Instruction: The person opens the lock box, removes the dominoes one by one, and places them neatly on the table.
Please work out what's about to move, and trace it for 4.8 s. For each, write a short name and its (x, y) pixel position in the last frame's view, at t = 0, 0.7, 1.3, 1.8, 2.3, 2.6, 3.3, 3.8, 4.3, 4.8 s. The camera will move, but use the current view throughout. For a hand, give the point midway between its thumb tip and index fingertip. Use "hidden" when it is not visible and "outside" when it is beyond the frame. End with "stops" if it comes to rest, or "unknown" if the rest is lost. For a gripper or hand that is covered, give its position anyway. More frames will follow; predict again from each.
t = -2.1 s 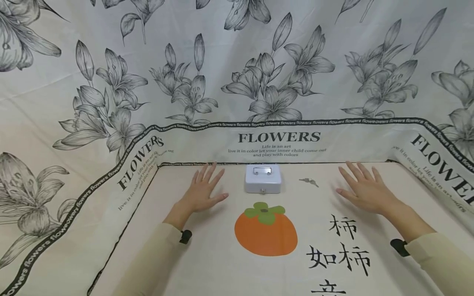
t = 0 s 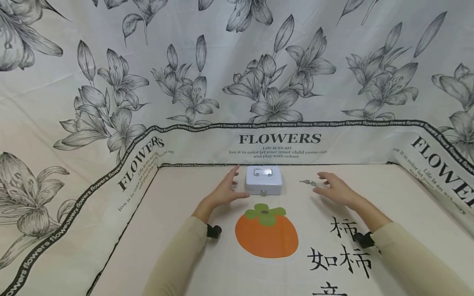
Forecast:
right hand: (322, 180) (320, 179) (319, 180) (316, 181) (314, 181) (315, 181) (315, 183) (314, 184) (315, 183) (310, 186)

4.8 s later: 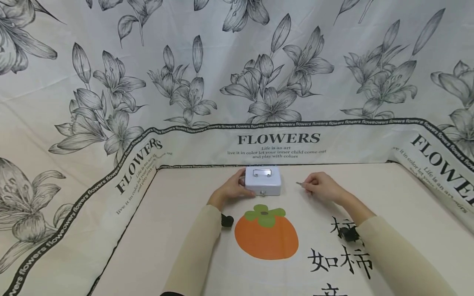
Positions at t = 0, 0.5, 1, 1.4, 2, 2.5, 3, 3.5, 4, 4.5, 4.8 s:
small silver keys on a ring: (304, 187) (295, 191) (291, 193) (286, 192) (279, 189) (273, 191) (268, 190) stops
right hand: (310, 186) (303, 192) (299, 195) (294, 193) (287, 192) (280, 195) (277, 194) (273, 194) stops

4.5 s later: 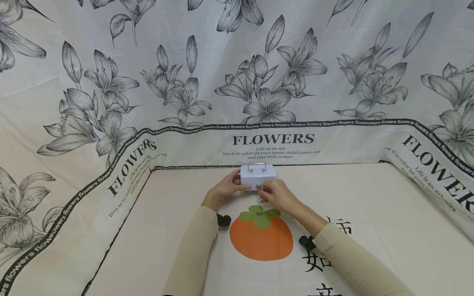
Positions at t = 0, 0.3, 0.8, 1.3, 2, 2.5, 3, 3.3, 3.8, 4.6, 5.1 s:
right hand: (267, 195) (267, 195) (266, 195) (266, 194) (265, 192) (266, 191) (265, 191) (266, 192) (266, 192) (267, 193) (276, 185)

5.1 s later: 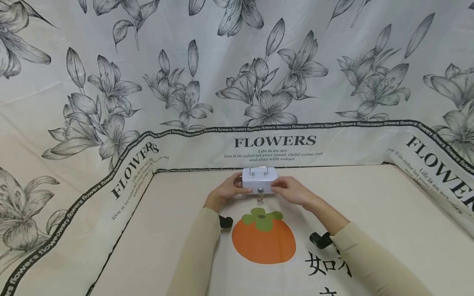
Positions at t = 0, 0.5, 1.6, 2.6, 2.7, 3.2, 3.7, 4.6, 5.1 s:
right hand: (278, 187) (283, 185) (279, 179) (278, 180) (278, 180) (278, 180) (277, 177) (278, 169) (277, 164)

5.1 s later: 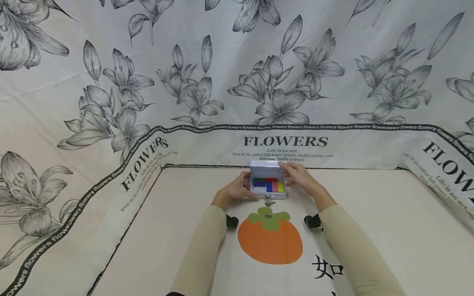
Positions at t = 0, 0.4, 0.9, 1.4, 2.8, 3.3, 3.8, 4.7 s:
right hand: (286, 165) (287, 161) (289, 161) (290, 159) (292, 163) (290, 168) (280, 175) (270, 183)

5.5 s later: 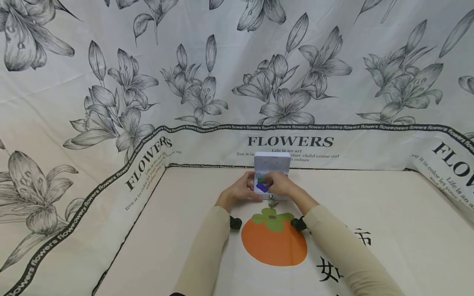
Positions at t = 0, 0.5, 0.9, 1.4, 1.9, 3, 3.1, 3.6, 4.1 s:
purple domino: (261, 187) (259, 187) (259, 187) (258, 187) (257, 186) (263, 179) (265, 178) (274, 177) (287, 181)
right hand: (273, 185) (269, 185) (268, 185) (266, 185) (264, 186) (269, 180) (270, 180) (280, 179) (293, 182)

